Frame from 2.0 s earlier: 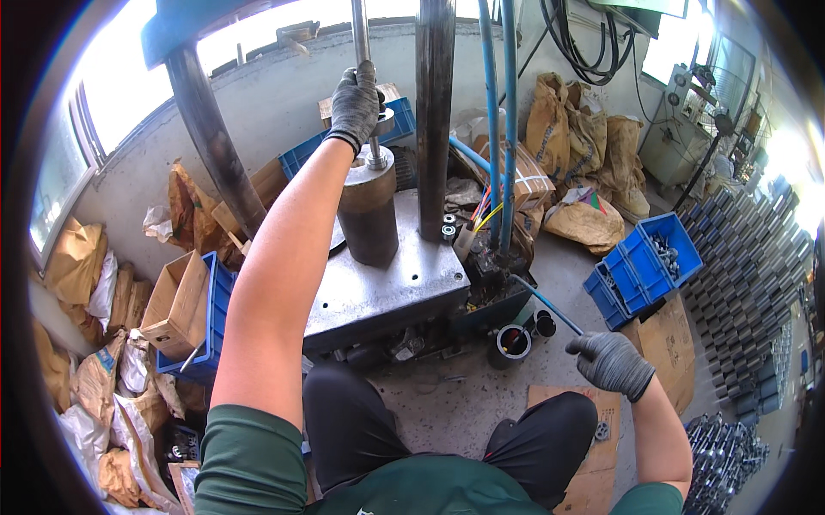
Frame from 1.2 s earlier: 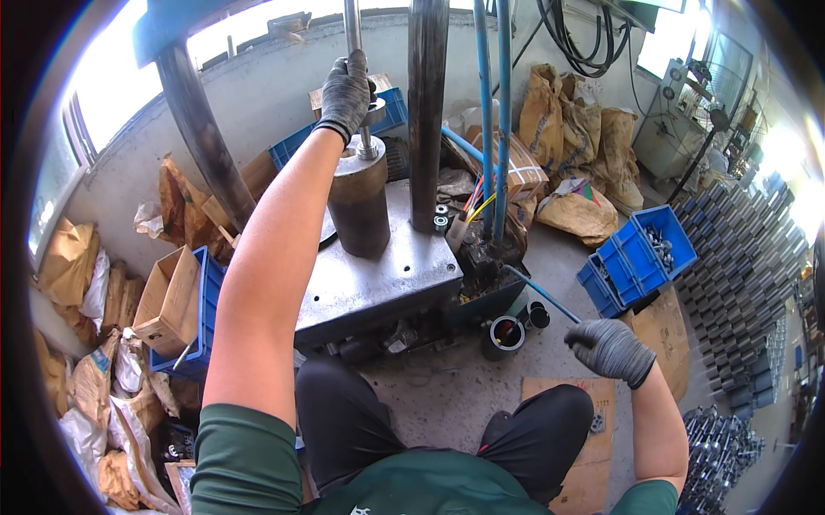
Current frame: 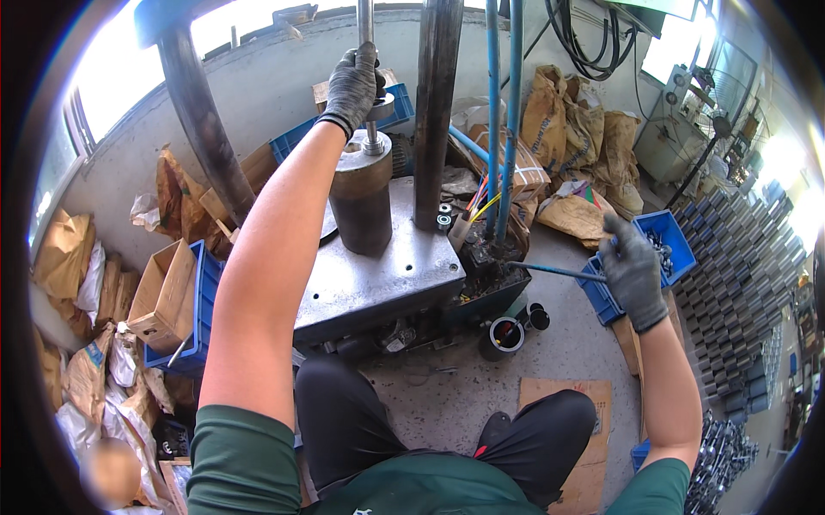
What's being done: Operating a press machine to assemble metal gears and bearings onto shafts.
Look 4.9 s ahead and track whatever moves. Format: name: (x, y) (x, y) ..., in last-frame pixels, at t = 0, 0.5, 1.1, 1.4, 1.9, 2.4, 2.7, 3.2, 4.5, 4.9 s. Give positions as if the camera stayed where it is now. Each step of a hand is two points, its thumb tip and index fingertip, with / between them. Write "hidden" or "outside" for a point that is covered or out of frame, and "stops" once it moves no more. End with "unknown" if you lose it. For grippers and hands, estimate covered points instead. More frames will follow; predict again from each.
steel shaft with gear and bearing: (370, 117) (369, 117) (368, 116) (370, 116) (370, 116) (368, 118) (370, 119) (371, 119) (366, 115) (388, 296)
blue press lever with chrome knob: (567, 272) (550, 299) (550, 302) (550, 301) (550, 303) (550, 299) (550, 300) (550, 301) (563, 240) (562, 269)
steel pressing sleeve tube: (365, 23) (362, 15) (361, 13) (362, 13) (361, 14) (361, 18) (362, 20) (364, 22) (329, 42) (321, 241)
left hand: (370, 42)/(376, 63) (368, 45)/(375, 66) (368, 43)/(373, 66) (368, 44)/(373, 66) (368, 45)/(373, 66) (367, 46)/(373, 68) (369, 47)/(374, 69) (370, 46)/(375, 68) (347, 78)/(360, 89) (344, 257)/(373, 270)
right hand: (608, 237)/(611, 215) (579, 349)/(567, 340) (578, 363)/(572, 357) (579, 356)/(571, 348) (578, 360)/(570, 351) (577, 356)/(569, 347) (577, 357)/(569, 347) (580, 355)/(570, 344) (589, 156)/(599, 174) (605, 228)/(607, 232)

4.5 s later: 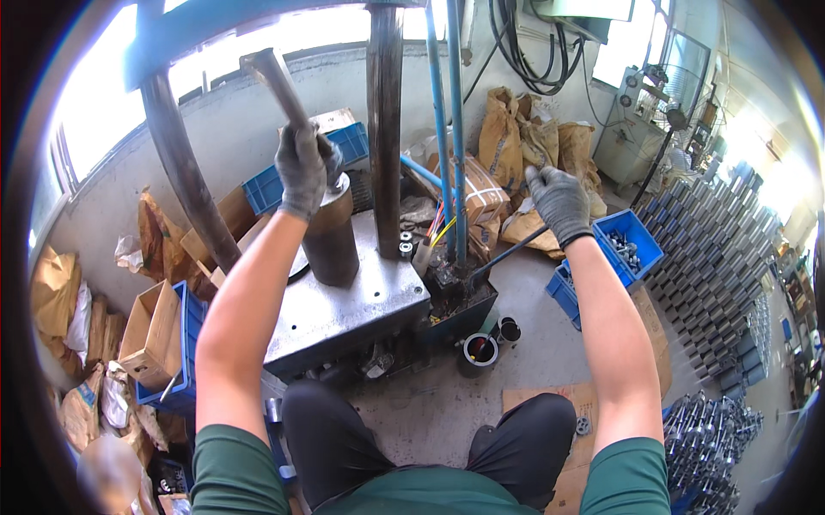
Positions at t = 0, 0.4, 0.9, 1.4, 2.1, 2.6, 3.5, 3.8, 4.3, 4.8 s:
steel shaft with gear and bearing: (320, 157) (356, 320) (361, 327) (385, 375) (492, 368) (627, 514) outside outside hidden hidden
blue press lever with chrome knob: (513, 250) (514, 277) (521, 297) stops
steel pressing sleeve tube: (284, 93) (292, 274) (314, 286) stops
left hand: (301, 125)/(313, 133) (313, 288)/(340, 298) (334, 296)/(350, 307) (372, 332)/(390, 346) (421, 351)/(426, 351) (435, 390)/(439, 386) (425, 407)/(429, 400) (426, 409)/(429, 404) (437, 413)/(437, 402) (402, 388)/(400, 370)
right hand: (527, 168)/(541, 183) (549, 233)/(553, 235) (495, 358)/(499, 343) (415, 370)/(403, 379) (506, 379)/(508, 369) (650, 501)/(654, 490) outside outside (621, 427)/(623, 418) (482, 364)/(468, 363)

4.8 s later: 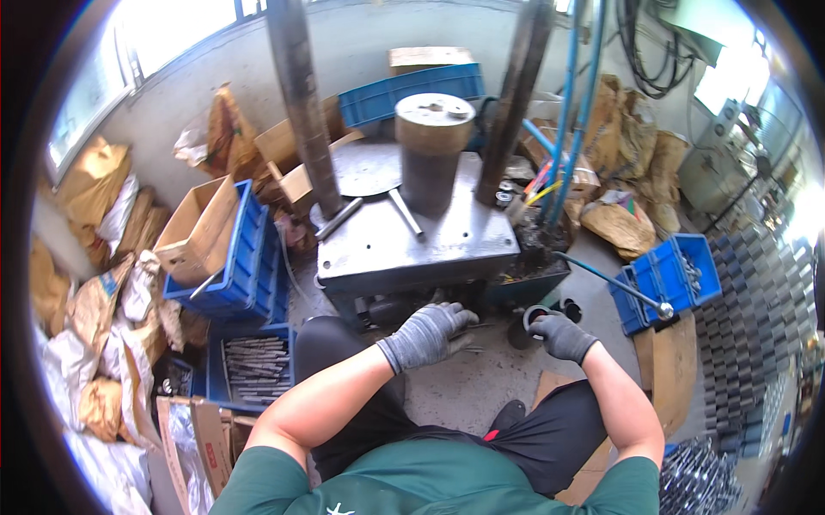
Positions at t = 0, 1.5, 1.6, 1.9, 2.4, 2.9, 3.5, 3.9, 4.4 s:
stack of small bearings: hidden hidden hidden hidden hidden hidden (162, 425) (174, 314) (496, 279)
translucent plastic bearing tube: hidden hidden hidden hidden hidden hidden (162, 426) (173, 315) (500, 283)
small translucent plastic cap: hidden hidden hidden hidden hidden hidden hidden (165, 292) (492, 266)
left hand: (472, 338)/(476, 319) (271, 372)/(268, 369) (263, 366)/(260, 363) (176, 428)/(180, 435) (200, 409)/(176, 402) (192, 432)/(186, 433) (176, 431)/(174, 428) (176, 322)/(167, 281) (507, 262)/(500, 258)
right hand: (546, 338)/(533, 332) (546, 324)/(541, 326) (544, 323)/(540, 326) (538, 321)/(533, 324) (552, 325)/(547, 325) (542, 327)/(537, 326) (540, 331)/(535, 329) (530, 335)/(524, 325) (499, 260)/(487, 258)

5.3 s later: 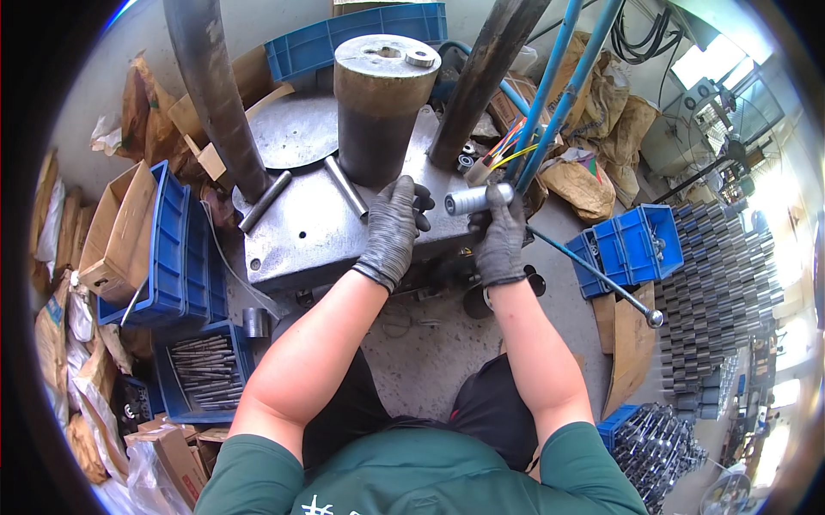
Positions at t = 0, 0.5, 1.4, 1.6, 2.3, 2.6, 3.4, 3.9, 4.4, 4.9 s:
translucent plastic bearing tube: (483, 197) (477, 172) (470, 249) (468, 255) (83, 355) hidden hidden hidden hidden hidden
small translucent plastic cap: (415, 203) (407, 215) (443, 241) (449, 250) (80, 332) hidden hidden hidden hidden hidden
left hand: (410, 176)/(425, 193) (389, 189)/(413, 200) (445, 227)/(448, 230) (454, 241)/(452, 234) (100, 357)/(92, 351) (97, 432)/(99, 439) (97, 416)/(88, 410) (120, 353)/(123, 353) (223, 371)/(223, 370) (232, 378)/(227, 375)
right hand: (492, 192)/(486, 192) (462, 183)/(481, 150) (479, 252)/(479, 239) (471, 255)/(472, 244) (486, 254)/(473, 240) (477, 259)/(468, 250) (488, 269)/(479, 260) (489, 320)/(483, 312) (498, 328)/(493, 320) (495, 316)/(491, 307)

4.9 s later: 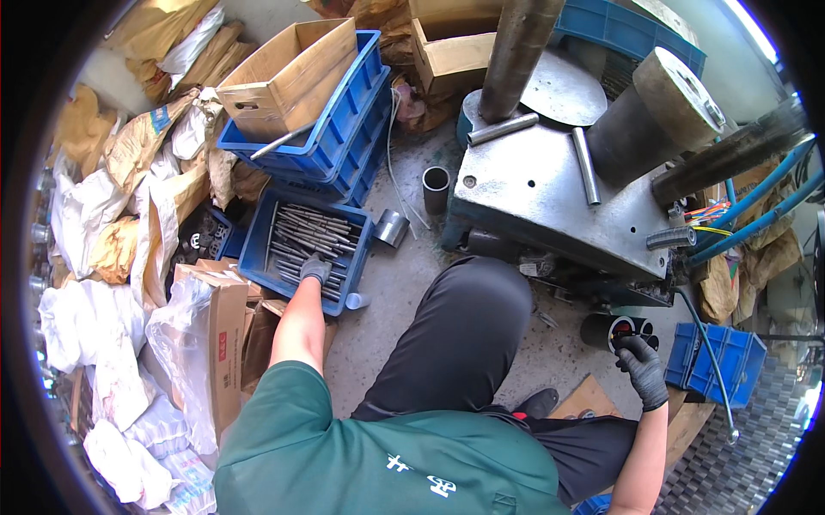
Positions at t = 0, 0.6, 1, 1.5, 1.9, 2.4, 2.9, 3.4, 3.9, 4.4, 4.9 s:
dark stepped steel shaft: (316, 274) (364, 270) (539, 256) (626, 227) (621, 232) (628, 256) (649, 282) (662, 293) (611, 420) (578, 470) (546, 471)
single small ball bearing: hidden hidden (693, 235) (693, 235) (693, 235) (687, 233) (703, 269) (702, 286) hidden hidden hidden
left hand: (328, 263)/(322, 257) (270, 226)/(269, 223) (513, 247)/(520, 228) (646, 265)/(640, 254) (637, 229)/(632, 236) (624, 253)/(629, 263) (639, 298)/(636, 288) (640, 309)/(641, 292) (632, 278)/(636, 264) (605, 259)/(611, 240) (595, 255)/(600, 239)
right hand: (621, 354)/(620, 344) (600, 350)/(604, 335) (599, 321)/(612, 284) (599, 291)/(603, 280) (678, 252)/(694, 241) (682, 243)/(692, 234) (703, 277)/(705, 262) (665, 290)/(654, 273) (657, 341)/(658, 336) (593, 468)/(588, 468) (555, 478)/(552, 475)

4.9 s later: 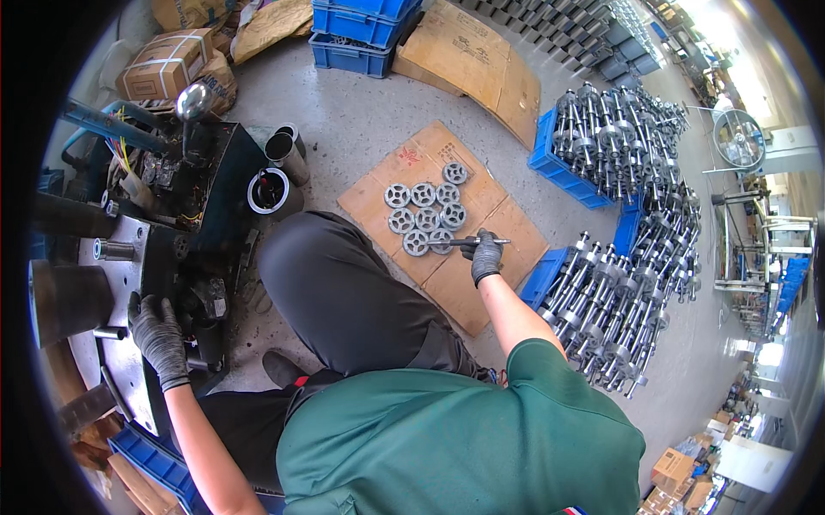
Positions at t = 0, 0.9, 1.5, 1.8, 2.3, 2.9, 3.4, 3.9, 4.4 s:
dark stepped steel shaft: (469, 242) (471, 203) (470, 207) (474, 206) (460, 209) (488, 212) (498, 231) (442, 111) (173, 301)
single small ball bearing: hidden hidden hidden hidden (478, 204) (510, 216) (523, 230) (468, 98) (152, 301)
spoked metal gear: (452, 216) (452, 216) (452, 216) (452, 216) (428, 220) (448, 219) (459, 228) (371, 138) (307, 225)
left hand: (161, 302)/(149, 298) (157, 312)/(145, 308) (161, 304)/(149, 300) (161, 303)/(149, 298) (162, 306)/(150, 299) (163, 310)/(150, 304) (162, 296)/(151, 291) (237, 275)/(236, 263) (168, 314)/(222, 289)
right hand: (482, 229)/(478, 231) (482, 185)/(475, 195) (476, 184)/(472, 196) (470, 190)/(470, 200) (434, 213)/(438, 208) (445, 218)/(457, 206) (456, 235)/(470, 217) (382, 153)/(377, 119) (263, 368)/(233, 376)

